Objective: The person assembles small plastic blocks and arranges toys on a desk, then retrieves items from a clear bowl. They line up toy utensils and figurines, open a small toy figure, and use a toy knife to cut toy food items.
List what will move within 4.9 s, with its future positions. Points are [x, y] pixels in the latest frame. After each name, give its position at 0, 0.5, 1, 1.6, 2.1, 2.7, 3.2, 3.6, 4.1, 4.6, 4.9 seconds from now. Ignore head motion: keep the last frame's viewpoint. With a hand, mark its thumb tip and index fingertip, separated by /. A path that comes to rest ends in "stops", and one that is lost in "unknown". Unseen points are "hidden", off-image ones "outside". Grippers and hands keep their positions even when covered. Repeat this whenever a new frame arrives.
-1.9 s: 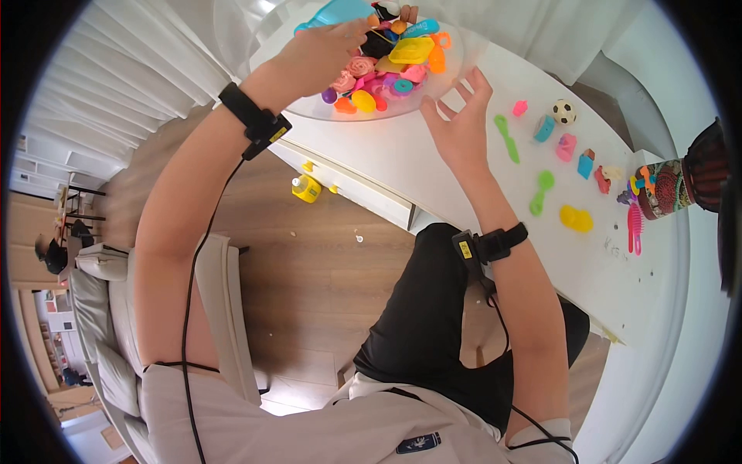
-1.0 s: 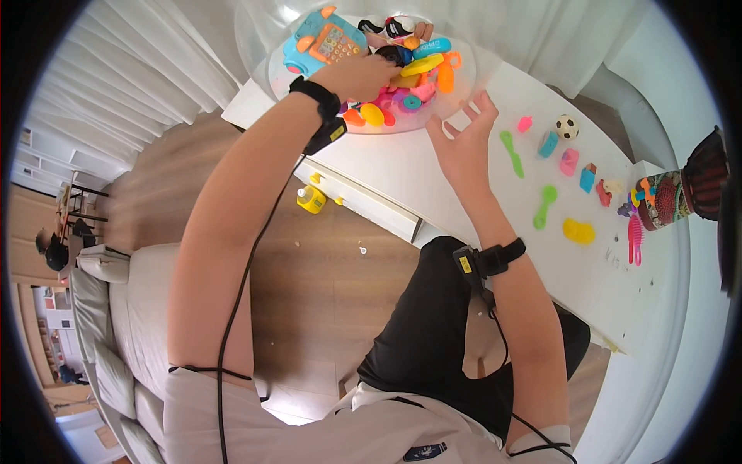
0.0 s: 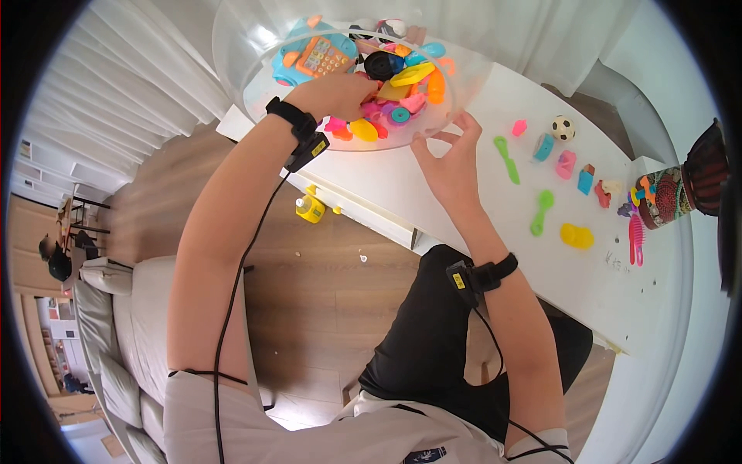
clear plastic bowl: [351, 64] [350, 69] [341, 74] [348, 73] [346, 78] [351, 78] [350, 79] [349, 80] [350, 75] stops
left hand: [362, 112]/[354, 105] [341, 123]/[351, 119] [338, 124]/[351, 116] [372, 101]/[373, 83] [382, 80]/[382, 75] [392, 103]/[392, 70] [377, 76]/[389, 58] [400, 123]/[396, 81] [378, 101]/[385, 70] [362, 87]/[367, 68] [365, 87]/[371, 69]
right hand: [411, 139]/[458, 111] [409, 147]/[450, 120] [407, 148]/[444, 123] stops

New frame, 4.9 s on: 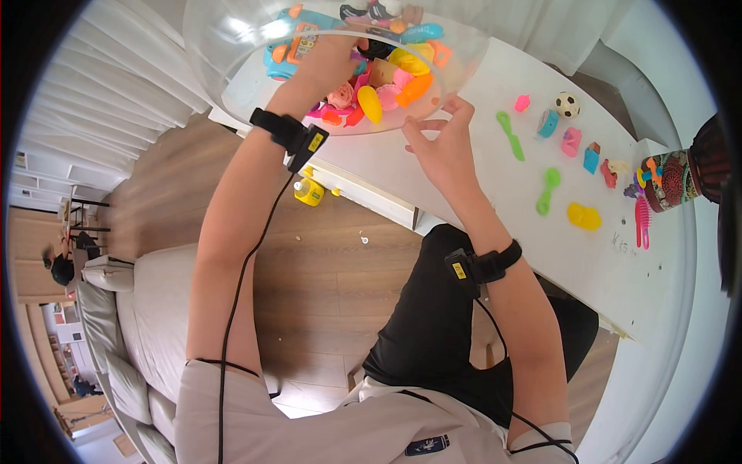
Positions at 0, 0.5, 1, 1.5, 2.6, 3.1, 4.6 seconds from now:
clear plastic bowl: [336, 49] [344, 52] [343, 54] [341, 55] [338, 42] [323, 22] [310, 8]
blue star toy: hidden hidden hidden hidden hidden [327, 42] [395, 135]
yellow toy banana: [370, 103] [380, 88] [373, 62] [374, 61] [361, 45] stops
left hand: [358, 64]/[364, 45] [384, 98]/[393, 78] [380, 72]/[374, 50] [384, 66]/[369, 53] [363, 95]/[360, 88] [320, 47]/[329, 43] [397, 149]/[381, 126]
right hand: [404, 122]/[442, 102] [407, 124]/[444, 106] [404, 122]/[441, 105] [401, 124]/[439, 107] [399, 109]/[441, 94] [399, 70]/[452, 46] [372, 27]/[445, 7]

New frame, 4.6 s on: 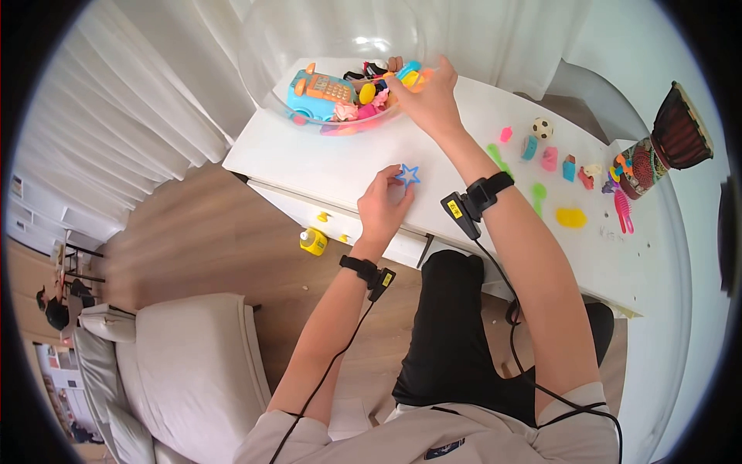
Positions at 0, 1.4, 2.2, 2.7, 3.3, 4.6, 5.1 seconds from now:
blue star toy: [407, 175] [550, 141] [564, 138] stops
green toy knife: [497, 158] [497, 158] [497, 158] [497, 158] [498, 162] [502, 178] [500, 179]
red toy knife: [620, 218] [620, 218] [620, 218] [620, 218] [620, 218] [619, 229] [606, 242]
left hand: [410, 187]/[396, 167] [550, 154]/[546, 124] [584, 138]/[577, 122] [536, 222]/[531, 198] [514, 189]/[515, 172] [510, 195]/[514, 179] [507, 198]/[511, 184]
right hand: [388, 82]/[440, 61] [565, 333]/[562, 333] [578, 338]/[578, 337] [587, 313]/[589, 312] [573, 233]/[579, 219] [615, 242]/[618, 236] [607, 254]/[610, 248]

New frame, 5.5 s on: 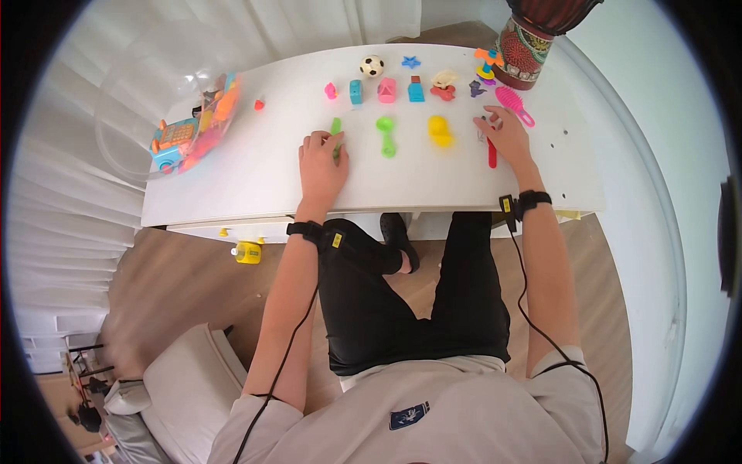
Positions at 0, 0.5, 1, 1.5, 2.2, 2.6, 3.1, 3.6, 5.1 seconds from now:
pink toy hairbrush: [514, 103] [510, 101] [511, 103] [513, 108] [486, 91] stops
left hand: [342, 150]/[342, 136] [344, 148]/[342, 130] [324, 96]/[315, 83] [336, 94]/[325, 81] [333, 88]/[326, 78] stops
right hand: [480, 119]/[486, 115] [500, 110]/[503, 105] [519, 116]/[524, 109] [518, 118]/[521, 110] [462, 85]/[460, 76] [377, 101]/[368, 89] [400, 129]/[389, 112] [403, 146]/[389, 126] [378, 118]/[378, 107]

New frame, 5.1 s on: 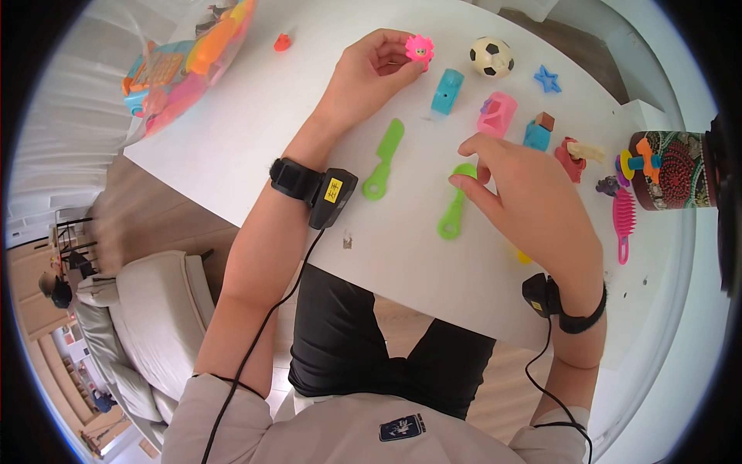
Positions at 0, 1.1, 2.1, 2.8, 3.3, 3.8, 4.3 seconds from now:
right hand: [464, 178]/[474, 154] [445, 258]/[464, 240] [444, 254]/[465, 243] [439, 257]/[465, 240] stops

